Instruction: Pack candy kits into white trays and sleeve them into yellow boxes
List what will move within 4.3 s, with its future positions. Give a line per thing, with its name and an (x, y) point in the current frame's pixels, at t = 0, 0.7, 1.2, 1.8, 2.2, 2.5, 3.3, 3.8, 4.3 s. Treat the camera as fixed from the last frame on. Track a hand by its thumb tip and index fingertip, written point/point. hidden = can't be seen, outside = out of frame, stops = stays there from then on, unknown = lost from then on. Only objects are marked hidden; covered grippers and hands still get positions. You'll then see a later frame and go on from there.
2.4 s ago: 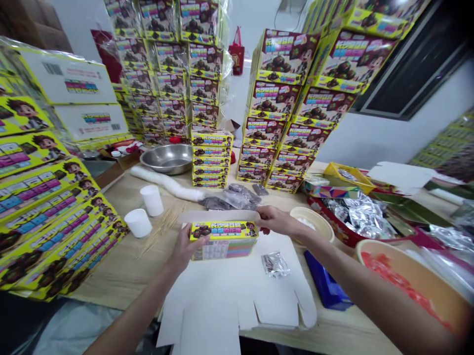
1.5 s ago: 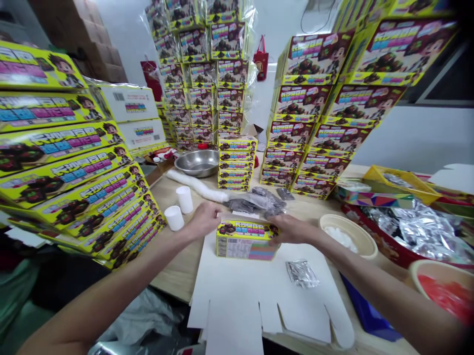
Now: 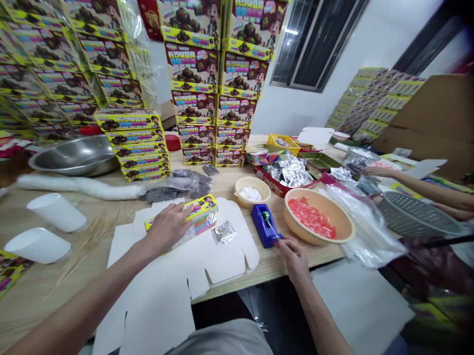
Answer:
yellow candy kit box: (185, 219) (187, 224) (182, 219) (186, 224) (183, 227) (190, 221) (172, 196) (118, 91) (120, 104)
left hand: (191, 219)/(196, 208) (195, 228)/(201, 217) (209, 211)/(196, 206) (166, 218)/(167, 209) (165, 224)/(171, 214) (165, 234)/(172, 226) (139, 220)/(140, 205) (93, 96)/(98, 86) (115, 121)/(93, 93)
right hand: (280, 239)/(276, 244) (209, 218)/(208, 231) (231, 228)/(229, 229) (280, 235)/(277, 236) (277, 244)/(275, 248) (181, 240)/(181, 247) unknown

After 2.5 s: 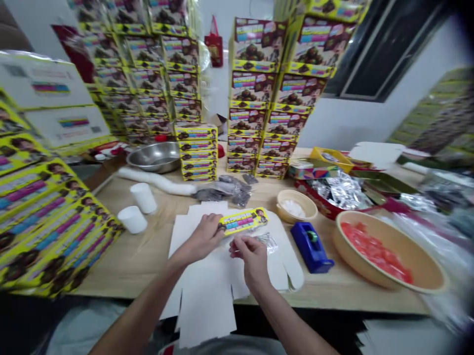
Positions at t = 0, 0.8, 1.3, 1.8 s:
yellow candy kit box: (243, 222) (233, 197) (196, 110) (196, 119)
left hand: (223, 229)/(226, 224) (207, 213)/(209, 200) (180, 114)/(184, 107) (190, 132)/(181, 111)

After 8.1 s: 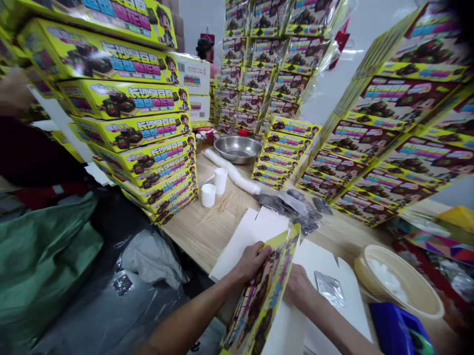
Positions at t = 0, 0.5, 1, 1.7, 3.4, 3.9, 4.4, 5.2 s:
yellow candy kit box: (265, 291) (267, 256) (267, 249) stops
dark candy packet: (322, 205) (322, 205) (322, 205) (322, 205) (322, 205) hidden hidden (282, 247)
small white plastic cup: hidden hidden hidden hidden (209, 192) (210, 193) (213, 188) (260, 242)
thin wooden stick: hidden hidden hidden (220, 210) (281, 246) (281, 246) (281, 246) hidden
left hand: (271, 247)/(269, 260) (223, 215)/(220, 216) (219, 213)/(220, 217) (219, 217)/(219, 222) unknown
right hand: (281, 279)/(274, 277) (301, 266)/(300, 272) (319, 280)/(317, 278) (325, 294)/(321, 276) (337, 227)/(335, 230) unknown

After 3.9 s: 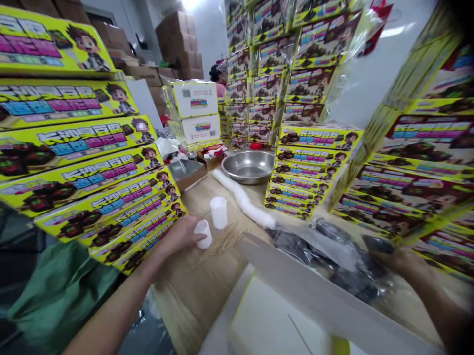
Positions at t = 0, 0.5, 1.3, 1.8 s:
dark candy packet: hidden hidden (307, 345) outside
small white plastic cup: (202, 233) (202, 229) (267, 327) outside
left hand: (205, 236)/(203, 230) (205, 228)/(202, 221) (270, 343)/(276, 316) outside/(298, 353)

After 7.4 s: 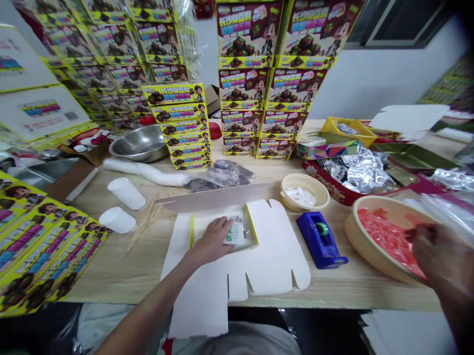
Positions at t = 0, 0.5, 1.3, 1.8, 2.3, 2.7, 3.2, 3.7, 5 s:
yellow candy kit box: (222, 227) (222, 227) (222, 227) (225, 237) (224, 223) (220, 222) (221, 222) (221, 223) (225, 227)
white packet with green print: (235, 232) (224, 237) (224, 237) hidden hidden hidden hidden hidden hidden
small red sauce packet: hidden (245, 242) (214, 222) hidden hidden hidden hidden hidden hidden
left hand: (231, 245)/(234, 220) (228, 228)/(229, 226) (179, 213)/(174, 207) (195, 245)/(197, 225) (195, 238)/(195, 221) (200, 226)/(197, 218) (201, 221)/(197, 215) (179, 217)/(180, 205) (229, 226)/(243, 214)

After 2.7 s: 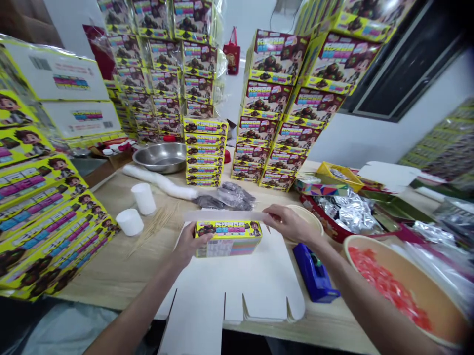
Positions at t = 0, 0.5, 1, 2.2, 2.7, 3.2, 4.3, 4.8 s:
yellow candy kit box: (227, 237) (228, 237) (227, 237) (231, 243) (256, 252) (257, 251) (255, 250) (259, 253)
left hand: (212, 235)/(208, 229) (213, 232)/(208, 226) (197, 224)/(198, 214) (237, 240)/(249, 231) (265, 256)/(277, 246) (268, 257)/(274, 249) (270, 260)/(275, 234) (246, 249)/(247, 237)
right hand: (266, 222)/(264, 217) (261, 229)/(260, 225) (251, 240)/(249, 228) (302, 256)/(300, 241) (332, 283)/(329, 286) (341, 307)/(332, 309) (336, 288)/(333, 287) (339, 308)/(335, 311)

